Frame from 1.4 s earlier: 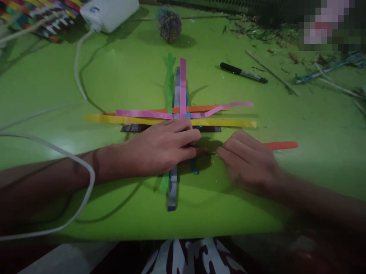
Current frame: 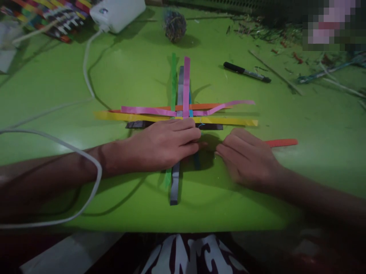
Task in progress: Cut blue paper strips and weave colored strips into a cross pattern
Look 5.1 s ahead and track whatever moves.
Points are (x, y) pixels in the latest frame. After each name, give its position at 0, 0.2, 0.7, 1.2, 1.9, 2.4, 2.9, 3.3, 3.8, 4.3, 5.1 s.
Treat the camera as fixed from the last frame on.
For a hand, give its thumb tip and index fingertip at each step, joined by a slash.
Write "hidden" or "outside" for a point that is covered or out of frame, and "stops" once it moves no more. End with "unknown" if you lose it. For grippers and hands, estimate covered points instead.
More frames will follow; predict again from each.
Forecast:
orange paper strip: (269, 143) (274, 144) (271, 141) (271, 143) (281, 142) (274, 142) (273, 143) (277, 142) (271, 142) (280, 141) (269, 141)
left hand: (198, 148)/(193, 148) (198, 149)/(193, 149) (197, 149)/(192, 150) (197, 148)/(194, 148) (198, 149)/(201, 149) (198, 150)/(199, 151) (199, 147)/(200, 147) (197, 149)/(204, 147) (194, 145)/(202, 146) (197, 149)/(206, 149) (197, 147)/(204, 145)
right hand: (217, 148)/(218, 156) (219, 149)/(220, 158) (220, 146)/(219, 154) (220, 146)/(220, 153) (222, 145)/(220, 150) (221, 146)/(220, 155) (222, 147)/(226, 161) (221, 145)/(226, 160) (218, 144)/(225, 158) (222, 146)/(230, 163) (218, 148)/(227, 164)

